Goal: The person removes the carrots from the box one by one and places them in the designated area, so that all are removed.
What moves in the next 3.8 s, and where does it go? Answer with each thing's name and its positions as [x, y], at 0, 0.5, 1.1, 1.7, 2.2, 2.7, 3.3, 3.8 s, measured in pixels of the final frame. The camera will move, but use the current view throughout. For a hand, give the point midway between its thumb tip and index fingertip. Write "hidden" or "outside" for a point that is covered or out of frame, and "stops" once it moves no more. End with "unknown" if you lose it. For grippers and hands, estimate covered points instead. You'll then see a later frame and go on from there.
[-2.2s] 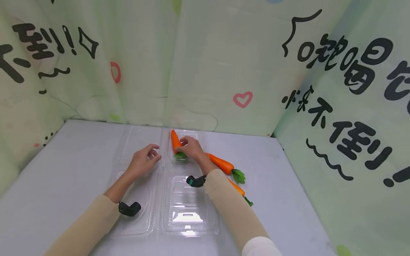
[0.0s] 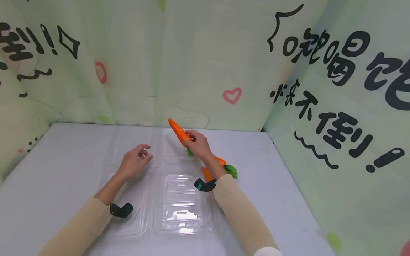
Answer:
orange toy carrot with green leaves: [181, 134] [192, 133] [202, 138] [208, 142] [212, 144] [211, 147] [211, 147] [211, 150]
right hand: [191, 136] [203, 136] [212, 140] [218, 143] [222, 146] [222, 147] [222, 147] [222, 151]

